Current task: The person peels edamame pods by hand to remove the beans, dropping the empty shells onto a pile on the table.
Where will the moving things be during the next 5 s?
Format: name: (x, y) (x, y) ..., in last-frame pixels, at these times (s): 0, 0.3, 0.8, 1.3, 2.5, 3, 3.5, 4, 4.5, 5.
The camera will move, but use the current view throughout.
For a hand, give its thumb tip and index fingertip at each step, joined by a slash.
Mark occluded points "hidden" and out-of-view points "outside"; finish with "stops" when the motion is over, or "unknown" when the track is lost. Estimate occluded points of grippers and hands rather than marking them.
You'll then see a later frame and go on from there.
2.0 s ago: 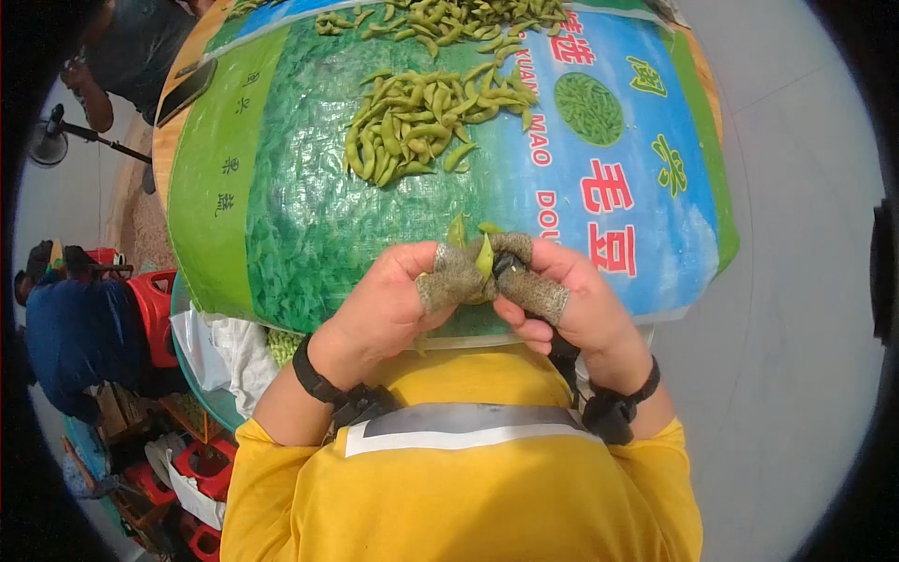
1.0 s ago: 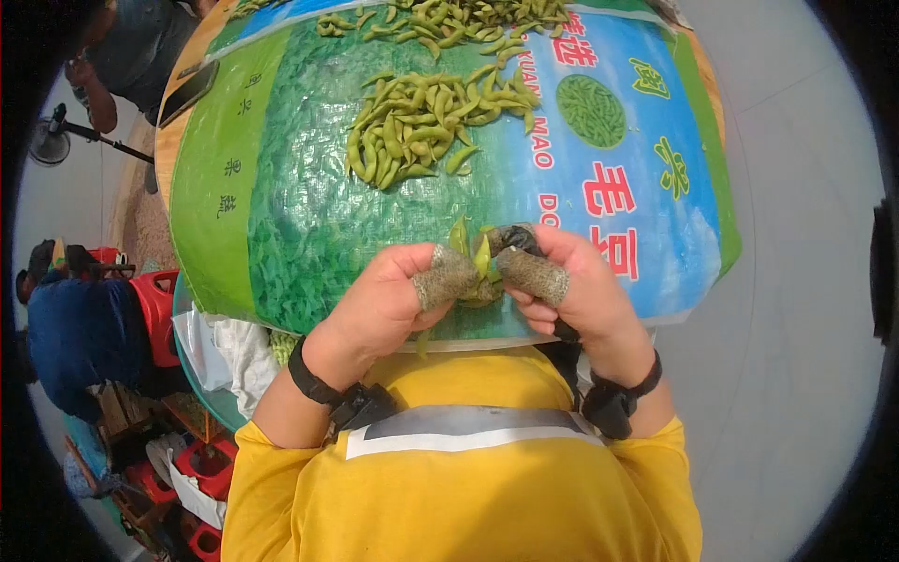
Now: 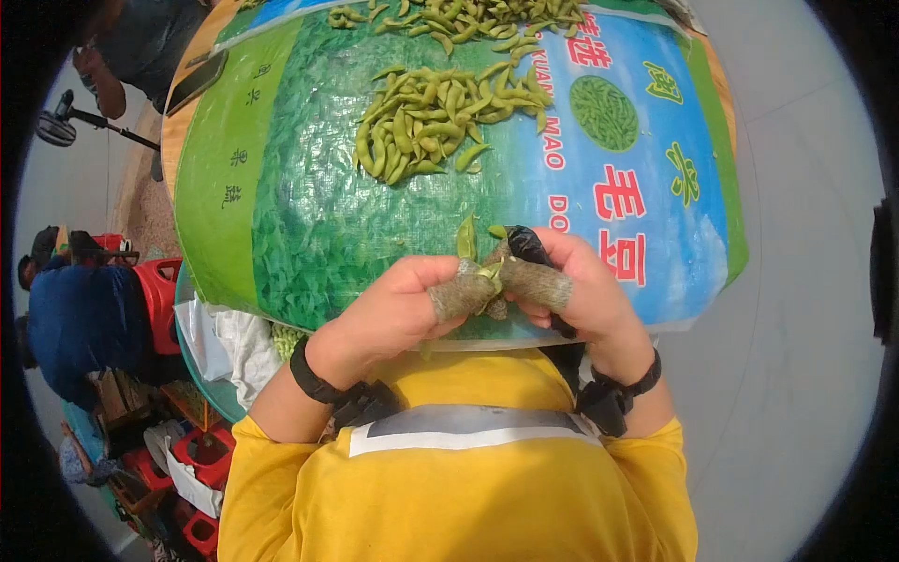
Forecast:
small black-wrapped knife: (528, 249) (549, 236) (535, 242) (477, 153) (523, 254) (509, 250) (522, 253) (519, 267) (526, 239) (515, 252)
green edamame pod: (469, 155) (469, 155) (469, 155) (459, 160) (483, 232) (480, 233) (490, 240) (485, 254) (479, 271) (472, 267)
handful of shelled beans: hidden hidden hidden (401, 288) (432, 266) hidden hidden hidden hidden hidden
left hand: (480, 281)/(497, 303) (480, 280)/(491, 300) (478, 254)/(488, 276) (411, 235)/(447, 253) (474, 259)/(480, 242) (470, 264)/(470, 237) (471, 244)/(483, 249) (461, 233)/(484, 236) (472, 247)/(493, 276) (459, 283)/(474, 295)
right hand: (502, 276)/(496, 269) (501, 265)/(505, 266) (506, 261)/(499, 267) (464, 169)/(490, 156) (519, 278)/(498, 230) (500, 270)/(481, 224) (508, 266)/(492, 224) (494, 282)/(509, 261) (498, 255)/(489, 256) (480, 271)/(476, 254)

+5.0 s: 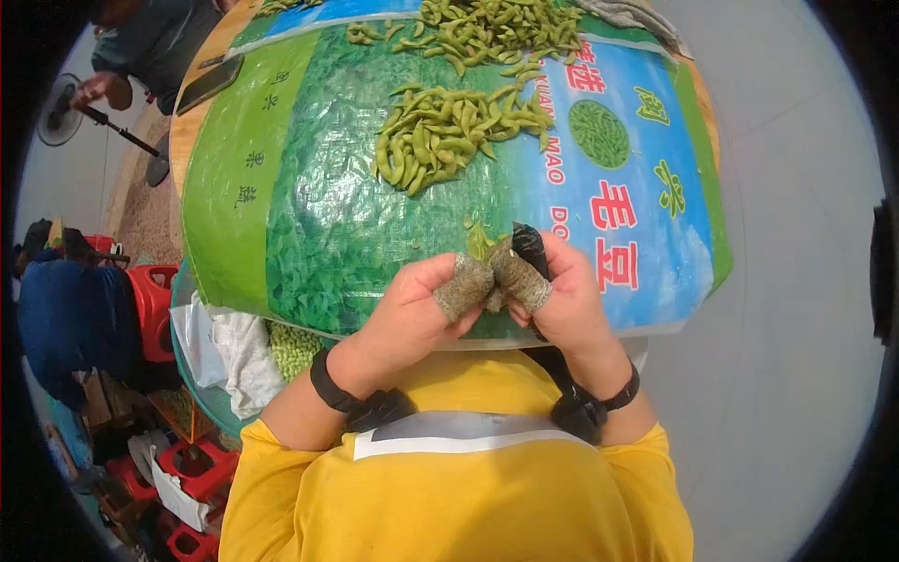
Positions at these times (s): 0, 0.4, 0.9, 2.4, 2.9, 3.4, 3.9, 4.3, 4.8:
small black-wrapped knife: (530, 250) (522, 256) (530, 276) (517, 279) (541, 263) (543, 279) (478, 352) (476, 137) (460, 233)
green edamame pod: (493, 263) (488, 257) (495, 261) (496, 263) (504, 296) (490, 305) hidden hidden hidden
bunch of empty edamame shells: (480, 246) (480, 246) (480, 246) (480, 246) (480, 246) (490, 273) hidden hidden hidden
left hand: (481, 277)/(493, 289) (470, 277)/(485, 292) (480, 283)/(481, 301) (491, 270)/(483, 266) (502, 273)/(509, 285) (466, 260)/(467, 284) (305, 349)/(311, 363) (290, 339)/(282, 327) (255, 348)/(253, 344)
right hand: (500, 266)/(493, 252) (491, 276)/(486, 263) (510, 283)/(515, 260) (511, 286)/(531, 280) (521, 280)/(507, 280) (513, 297)/(524, 276) (459, 363)/(454, 332) (468, 150)/(475, 136) (425, 248)/(433, 222)

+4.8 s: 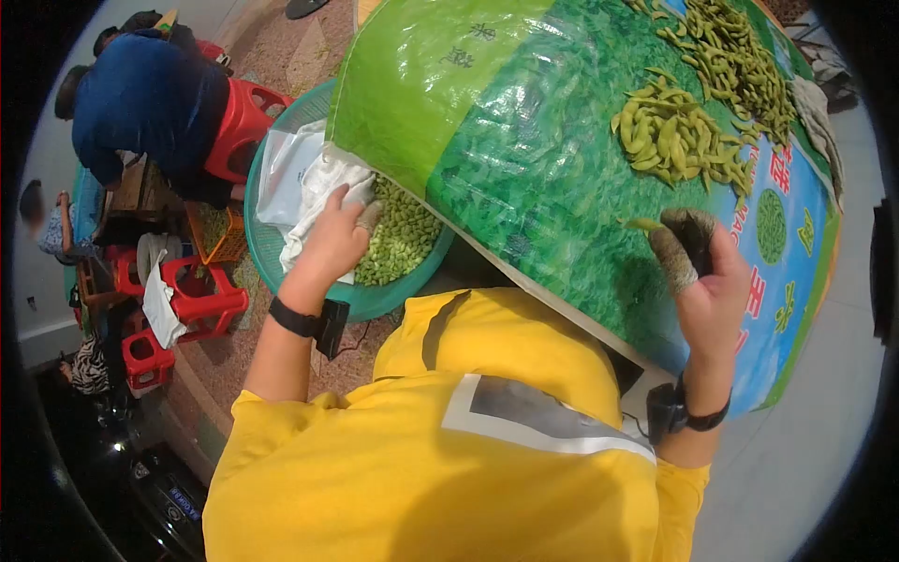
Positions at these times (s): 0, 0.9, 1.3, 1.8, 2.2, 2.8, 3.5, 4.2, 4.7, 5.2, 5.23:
small black-wrapped knife: (695, 249) (687, 314) (693, 301) (707, 326) (704, 306) (723, 260) (732, 293) (705, 294) (714, 299) (706, 306) (708, 306)
green edamame pod: (645, 225) (667, 272) (676, 278) (691, 273) (687, 278) (682, 297) (682, 297) hidden hidden hidden hidden
green edamame pod: hidden hidden hidden hidden hidden hidden (702, 282) (698, 262) (702, 280) (694, 275) (694, 276)
left hand: (362, 214)/(358, 208) (662, 294)/(666, 281) (668, 288)/(662, 277) (702, 294)/(693, 289) (693, 259)/(697, 276) (647, 271)/(673, 264) (681, 303)/(694, 283) (670, 280)/(675, 274) (699, 291)/(689, 293) (687, 281)/(682, 280) (688, 280)/(684, 277)
right hand: (660, 239)/(673, 220) (675, 321)/(683, 279) (684, 306)/(681, 266) (693, 323)/(700, 280) (691, 307)/(701, 267) (708, 268)/(714, 252) (709, 301)/(711, 278) (696, 301)/(701, 262) (713, 307)/(701, 274) (697, 315)/(698, 277) (698, 314)/(700, 276)

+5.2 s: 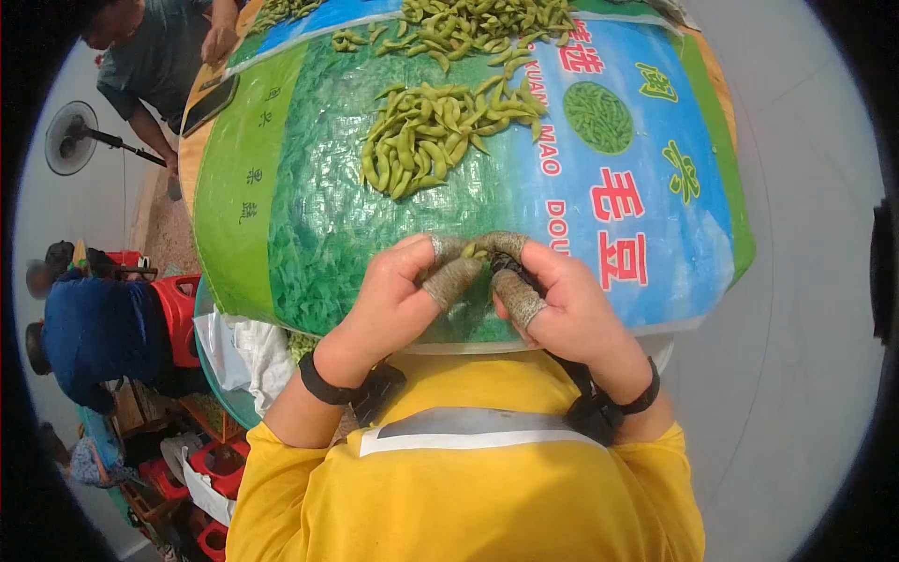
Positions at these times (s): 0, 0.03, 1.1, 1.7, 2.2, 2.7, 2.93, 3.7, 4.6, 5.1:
small black-wrapped knife: (510, 268) (511, 268) (507, 252) (502, 235) (512, 241) (514, 238) (519, 239) (479, 163) (494, 230) (506, 251)
green edamame pod: (473, 253) (473, 254) (482, 240) (472, 242) (485, 236) (480, 236) (488, 234) (480, 279) stops
green edamame pod: hidden hidden hidden hidden hidden hidden hidden hidden (434, 185) (468, 229)
left hand: (465, 265)/(471, 263) (466, 264)/(470, 260) (462, 242)/(468, 217) (446, 235)/(461, 229) (457, 236)/(453, 221) (441, 229)/(457, 233) (457, 238)/(467, 239) (426, 230)/(444, 242) (439, 219)/(460, 203) (462, 263)/(475, 249)
right hand: (502, 284)/(480, 250) (502, 283)/(481, 248) (478, 271)/(488, 257) (483, 246)/(471, 250) (477, 254)/(479, 251) (477, 259)/(474, 247) (477, 256)/(482, 235) (473, 175)/(484, 161) (463, 242)/(466, 226) (498, 265)/(482, 223)

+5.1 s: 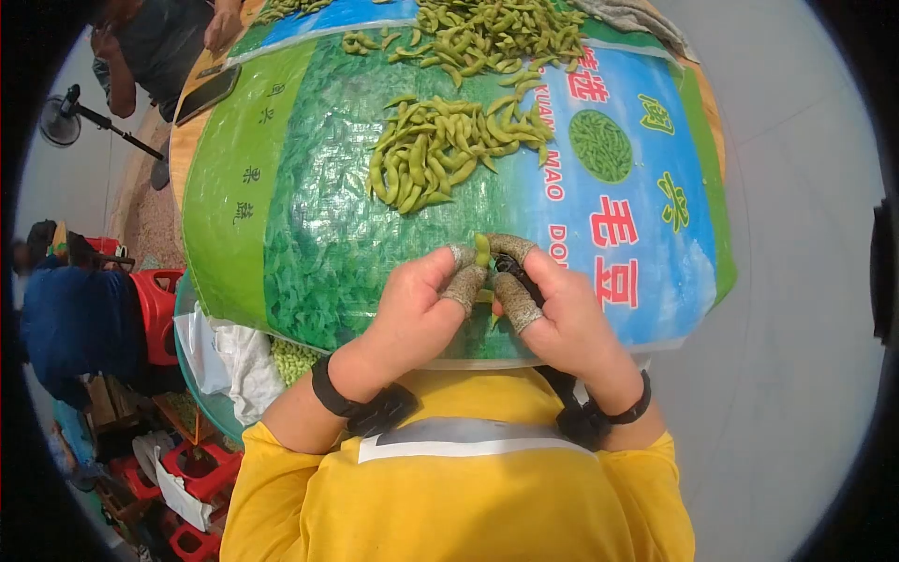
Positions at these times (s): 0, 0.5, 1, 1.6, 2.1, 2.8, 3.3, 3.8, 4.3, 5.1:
small black-wrapped knife: (517, 274) (513, 262) (507, 279) (520, 278) (512, 249) (555, 208) (283, 373) (527, 293) (537, 277) (497, 222)
green edamame pod: (482, 250) (482, 248) (476, 277) (484, 251) (480, 244) (477, 295) (477, 295) (477, 295) (477, 295) hidden
left hand: (473, 283)/(486, 270) (466, 277)/(471, 263) (490, 294)/(495, 287) (479, 261)/(482, 261) (468, 237)/(481, 237) (487, 205)/(480, 219) (516, 124)/(517, 141) (488, 148)/(502, 158) (411, 228)/(427, 224) (430, 248)/(450, 244)
right hand: (509, 287)/(495, 245) (499, 278)/(485, 233) (505, 293)/(477, 270) (504, 303)/(489, 270) (503, 273)/(485, 240) (528, 215)/(535, 191) (297, 364)/(307, 367) (485, 289)/(510, 255) (515, 287)/(521, 271) (470, 237)/(480, 217)

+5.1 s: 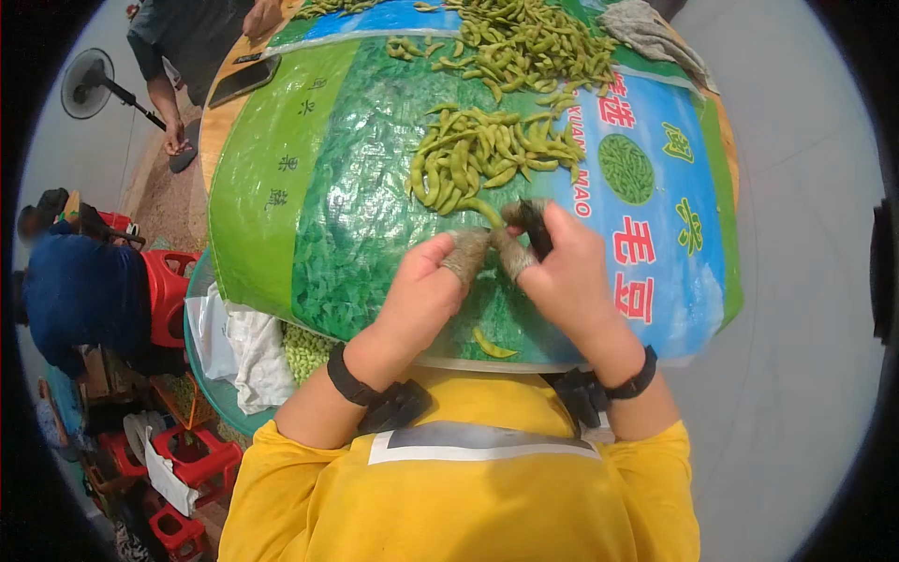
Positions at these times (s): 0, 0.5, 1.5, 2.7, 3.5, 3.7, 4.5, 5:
small black-wrapped knife: (535, 230) (549, 288) (532, 302) (562, 272) (574, 279) (569, 268) (505, 214) (547, 281)
green edamame pod: (485, 212) (503, 256) (518, 287) (530, 294) (529, 282) (529, 280) hidden hidden
green edamame pod: hidden (475, 205) (475, 205) (475, 205) (475, 205) (475, 205) (472, 212) (498, 261)
left hand: (470, 250)/(489, 248) (495, 283)/(509, 278) (501, 306)/(500, 296) (532, 306)/(533, 322) (519, 284)/(528, 288) (523, 285)/(540, 292) (461, 255)/(472, 261) (500, 277)/(515, 273)
right hand: (509, 242)/(519, 225) (540, 302)/(533, 267) (537, 307)/(513, 285) (546, 280)/(538, 283) (534, 286)/(537, 281) (541, 277)/(535, 275) (492, 224)/(503, 206) (533, 294)/(533, 261)

